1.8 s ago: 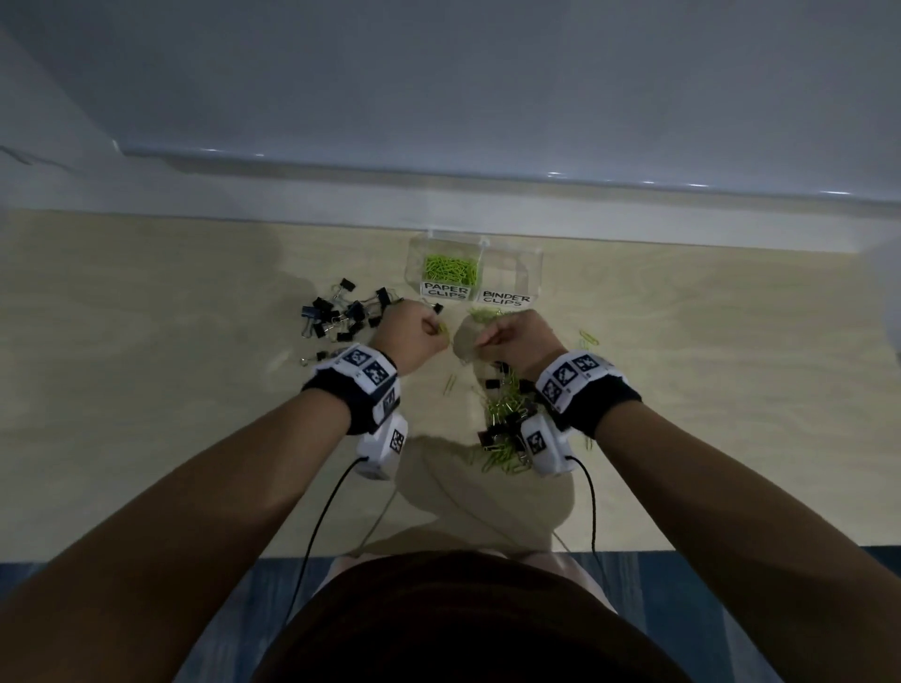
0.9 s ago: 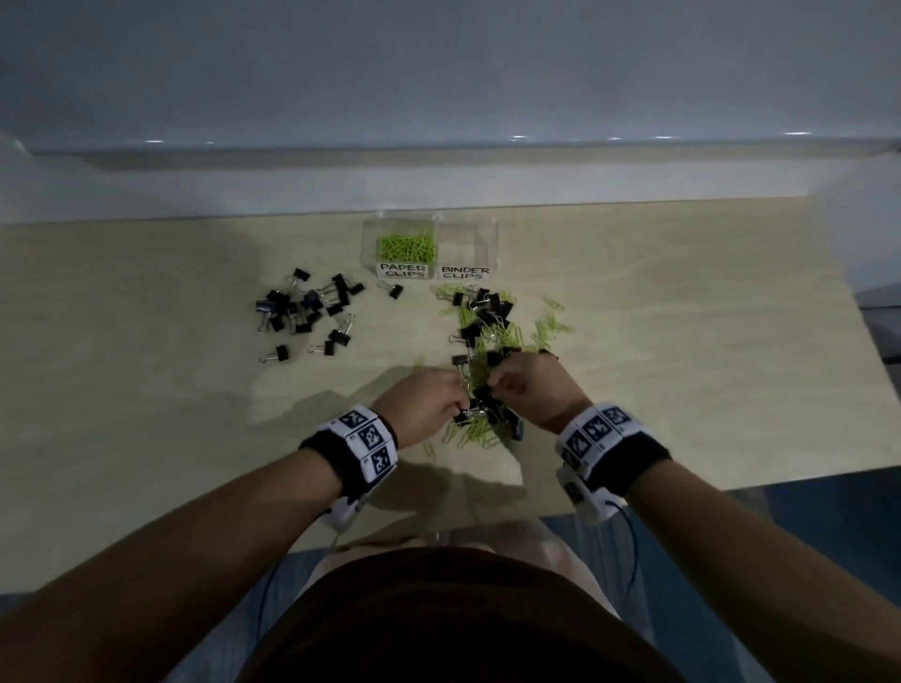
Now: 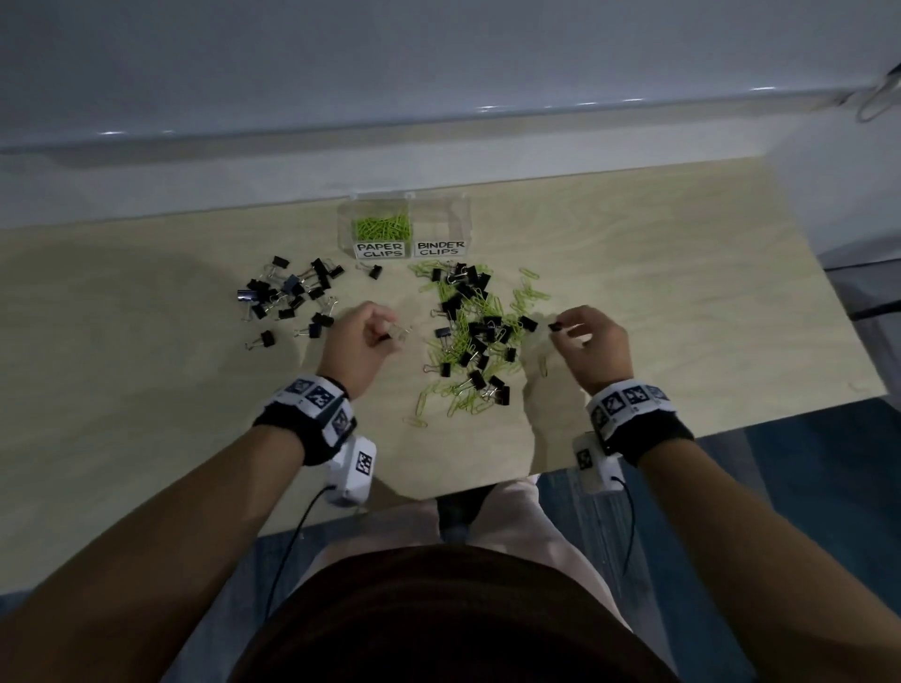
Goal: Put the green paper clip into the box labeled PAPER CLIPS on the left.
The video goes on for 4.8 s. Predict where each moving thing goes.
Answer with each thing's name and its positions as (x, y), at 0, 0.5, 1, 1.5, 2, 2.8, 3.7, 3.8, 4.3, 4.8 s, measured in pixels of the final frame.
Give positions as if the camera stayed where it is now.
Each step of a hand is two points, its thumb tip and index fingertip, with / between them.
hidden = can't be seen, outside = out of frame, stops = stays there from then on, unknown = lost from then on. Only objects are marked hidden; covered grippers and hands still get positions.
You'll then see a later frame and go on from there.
black binder clip: (558, 327) (597, 315) stops
black binder clip: (390, 335) (334, 332) stops
black binder clip: (445, 369) (448, 371) (410, 336) (371, 299) stops
black binder clip: (503, 396) (502, 397) (581, 335) (589, 339) stops
bunch of green paper clips: hidden hidden hidden hidden (456, 395) (456, 395) (453, 390) (453, 388) (461, 360) (388, 218)
left hand: (402, 343)/(396, 323) (458, 376)/(461, 360) (408, 332)/(405, 317) (483, 386)/(482, 377) (446, 344)/(446, 324) (414, 340)/(415, 318) (447, 417)/(443, 368) (453, 402)/(450, 364) (438, 381)/(438, 377) (371, 213)/(371, 212)
right hand: (556, 334)/(557, 325) (502, 410)/(496, 394) (575, 348)/(574, 328) (500, 400)/(489, 392) (555, 349)/(556, 333) (552, 369)/(554, 366) (457, 424)/(462, 373) (458, 415)/(459, 376) (484, 364)/(476, 365) (409, 200)/(410, 204)

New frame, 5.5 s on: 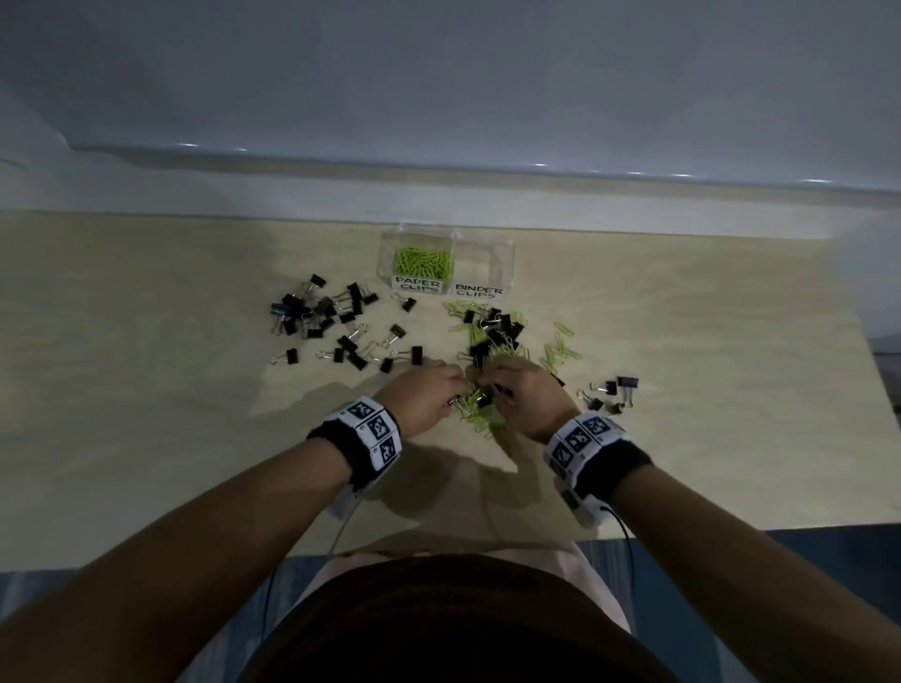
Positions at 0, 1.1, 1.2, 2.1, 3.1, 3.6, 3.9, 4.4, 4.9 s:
black binder clip: hidden hidden hidden hidden (518, 380) (420, 352) (421, 356) (421, 356) hidden
black binder clip: hidden hidden hidden hidden (533, 388) (613, 382) hidden hidden hidden
black binder clip: hidden hidden hidden hidden hidden (480, 387) (481, 386) (478, 382) (431, 380)
black binder clip: hidden hidden hidden hidden hidden (518, 389) (518, 389) (547, 369) (586, 356)
left hand: (454, 406)/(472, 385) (488, 404)/(487, 406) (486, 407)/(489, 392) (513, 396)/(523, 376) (510, 383)/(514, 366) (417, 350)/(418, 333) (481, 385)/(486, 368) (480, 380)/(483, 373) (421, 391)/(435, 371)
right hand: (500, 397)/(480, 385) (586, 396)/(578, 375) (569, 394)/(555, 370) (574, 396)/(574, 383) (535, 402)/(531, 384) (618, 392)/(616, 382) (538, 390)/(539, 384) (539, 369)/(549, 371) (578, 358)/(570, 327)

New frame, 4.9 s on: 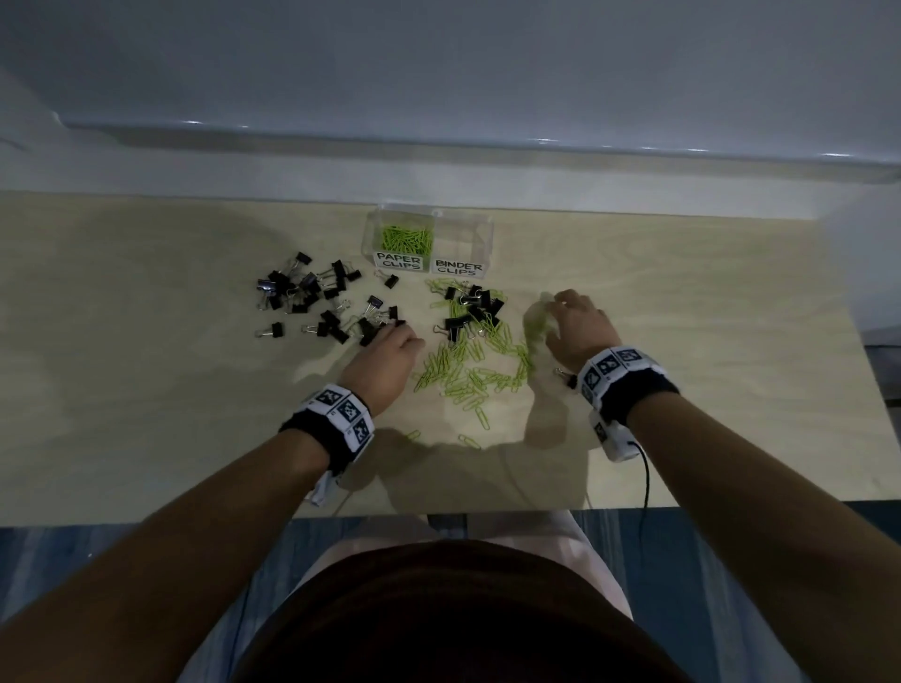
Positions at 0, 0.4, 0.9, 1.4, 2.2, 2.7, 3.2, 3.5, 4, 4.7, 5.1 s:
black binder clip: (410, 353) (376, 352) (376, 352) (376, 352) (376, 352) (376, 352) (376, 352) (376, 352) hidden hidden hidden
black binder clip: (564, 330) (593, 322) stops
bunch of green paper clips: (462, 372) (462, 372) (467, 367) (453, 340) (414, 236) hidden hidden hidden hidden hidden hidden
bunch of green paper clips: hidden hidden hidden hidden (465, 363) (464, 373) (467, 383) (471, 364) (440, 284) hidden hidden
left hand: (401, 364)/(416, 345) (419, 432)/(433, 362) (459, 385)/(457, 347) (431, 342)/(435, 336) (408, 235)/(410, 227) (456, 393)/(465, 355) (459, 401)/(464, 350) (463, 367)/(463, 352) (429, 290)/(426, 280) (444, 288)/(447, 281) (456, 319)/(458, 309)
right hand: (556, 334)/(550, 305) (500, 393)/(498, 362) (477, 394)/(475, 364) (477, 350)/(471, 340) (457, 251)/(449, 243) (475, 403)/(466, 377) (475, 421)/(481, 377) (480, 373)/(466, 358) (468, 294)/(463, 298) (506, 299)/(502, 292) (486, 307)/(487, 285)

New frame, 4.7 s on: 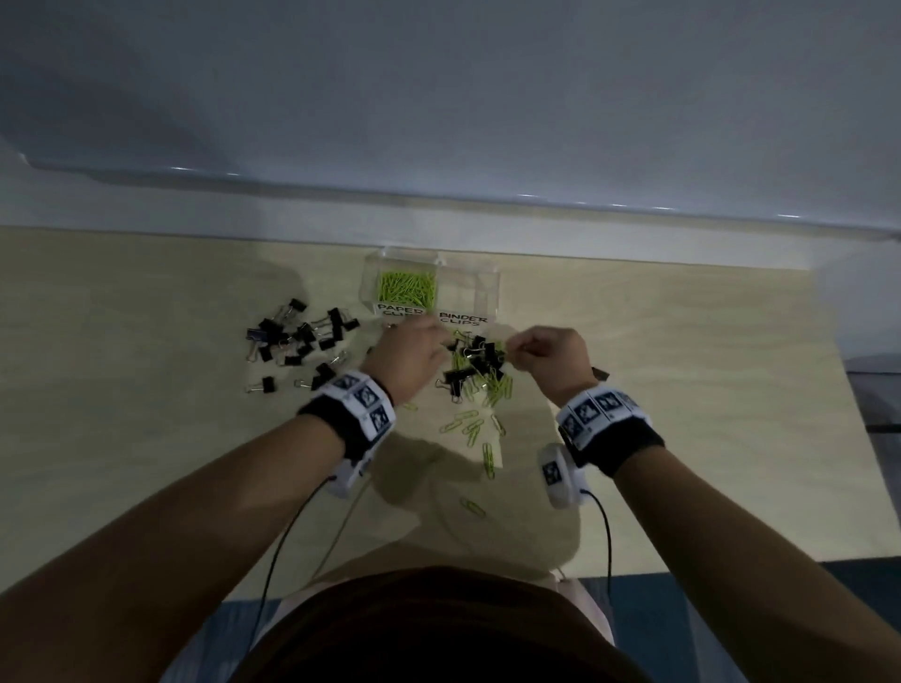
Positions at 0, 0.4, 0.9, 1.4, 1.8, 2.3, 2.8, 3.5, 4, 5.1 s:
black binder clip: hidden (498, 354) (550, 364) hidden hidden hidden hidden hidden hidden hidden
black binder clip: hidden hidden (506, 360) (506, 358) (560, 372) hidden hidden hidden hidden hidden
black binder clip: hidden hidden hidden hidden (480, 370) (480, 370) (480, 370) (479, 374) (561, 387) (532, 379)
black binder clip: hidden hidden hidden hidden hidden hidden hidden hidden (476, 345) (439, 365)
left hand: (451, 347)/(453, 338) (462, 376)/(463, 364) (468, 387)/(477, 373) (447, 369)/(454, 362) (439, 399)/(449, 377) (407, 358)/(411, 338) (425, 411)/(420, 411) (429, 453)/(422, 435) (461, 378)/(478, 348) (425, 364)/(421, 353)
right hand: (514, 357)/(510, 350) (491, 362)/(492, 337) (540, 366)/(548, 367) (501, 365)/(504, 347) (550, 373)/(557, 371) (507, 383)/(489, 368) (522, 400)/(524, 398) (497, 381)/(471, 367) (551, 390)/(558, 377) (541, 394)/(540, 383)

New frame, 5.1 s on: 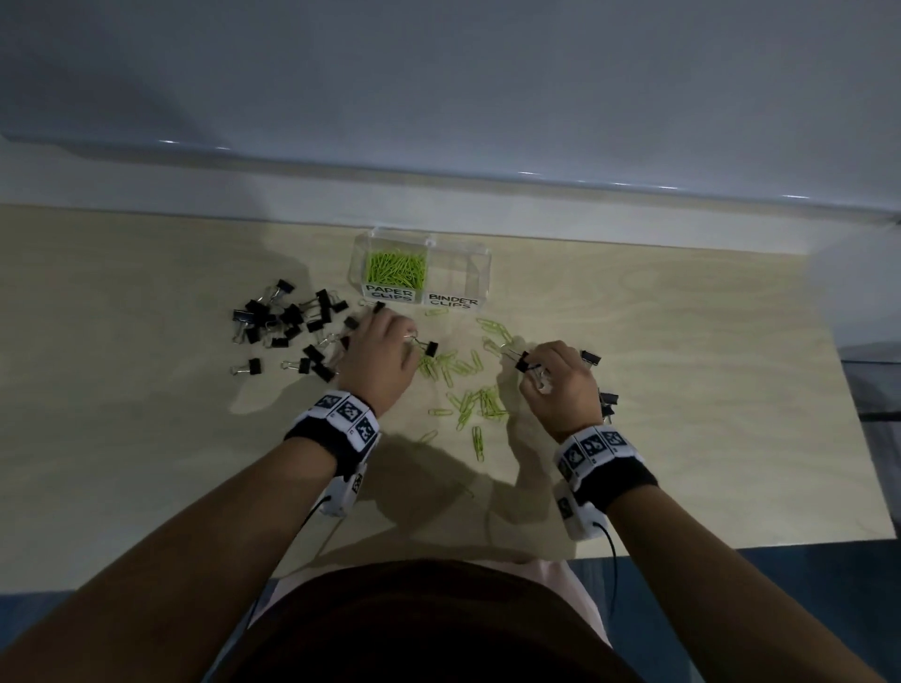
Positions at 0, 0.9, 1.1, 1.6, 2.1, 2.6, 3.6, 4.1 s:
black binder clip: (428, 348) (423, 350) (422, 353) (405, 331) stops
bunch of green paper clips: hidden hidden hidden hidden (465, 416) (461, 416) (461, 396) (387, 244)
left hand: (414, 346)/(409, 335) (417, 357)/(431, 339) (420, 358)/(425, 348) (389, 349)/(396, 329) (424, 396)/(438, 382) (431, 404)/(450, 373) (448, 392)/(447, 389) (385, 242)/(378, 241)
right hand: (531, 377)/(530, 366) (506, 350)/(497, 321) (480, 381)/(468, 355) (443, 357)/(428, 319) (506, 417)/(485, 383) (481, 450)/(481, 409) (483, 403)/(477, 398) (403, 250)/(400, 246)

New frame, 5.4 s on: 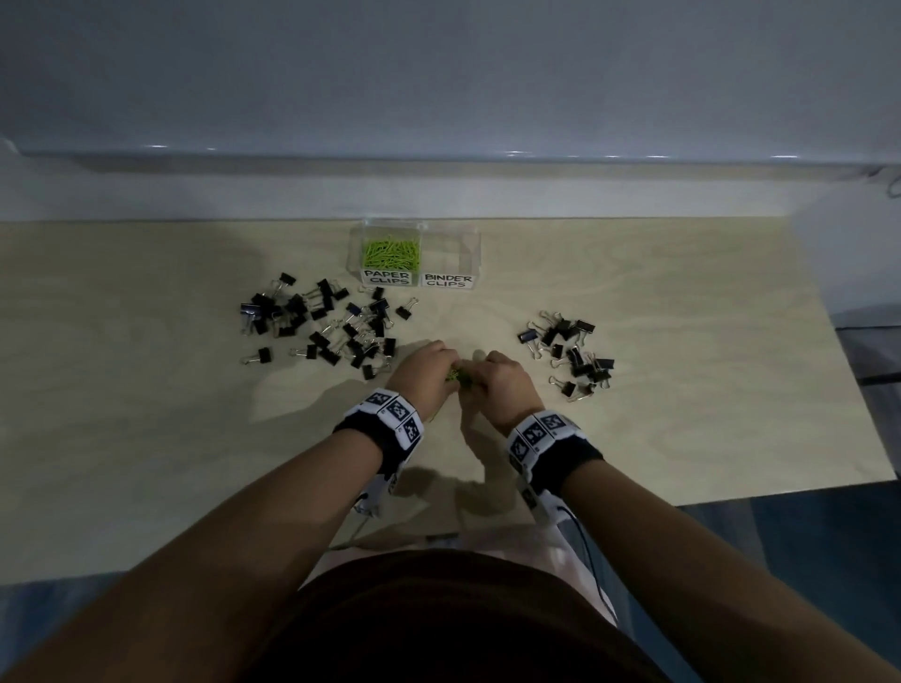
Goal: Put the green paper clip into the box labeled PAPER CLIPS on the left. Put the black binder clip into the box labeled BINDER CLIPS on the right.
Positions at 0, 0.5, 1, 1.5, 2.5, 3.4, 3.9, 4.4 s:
bunch of green paper clips: (460, 376) (455, 372) (397, 243) hidden hidden hidden hidden hidden
left hand: (457, 381)/(456, 367) (439, 369)/(439, 361) (377, 234)/(381, 238) (435, 342)/(434, 340) (415, 381)/(434, 376) (436, 399)/(441, 396) (435, 401)/(443, 390) (427, 398)/(436, 390)
right hand: (468, 388)/(453, 373) (484, 376)/(478, 378) (420, 235)/(410, 241) (477, 340)/(467, 339) (489, 372)/(477, 355) (490, 409)/(489, 396) (486, 419)/(481, 400) (482, 399)/(472, 401)

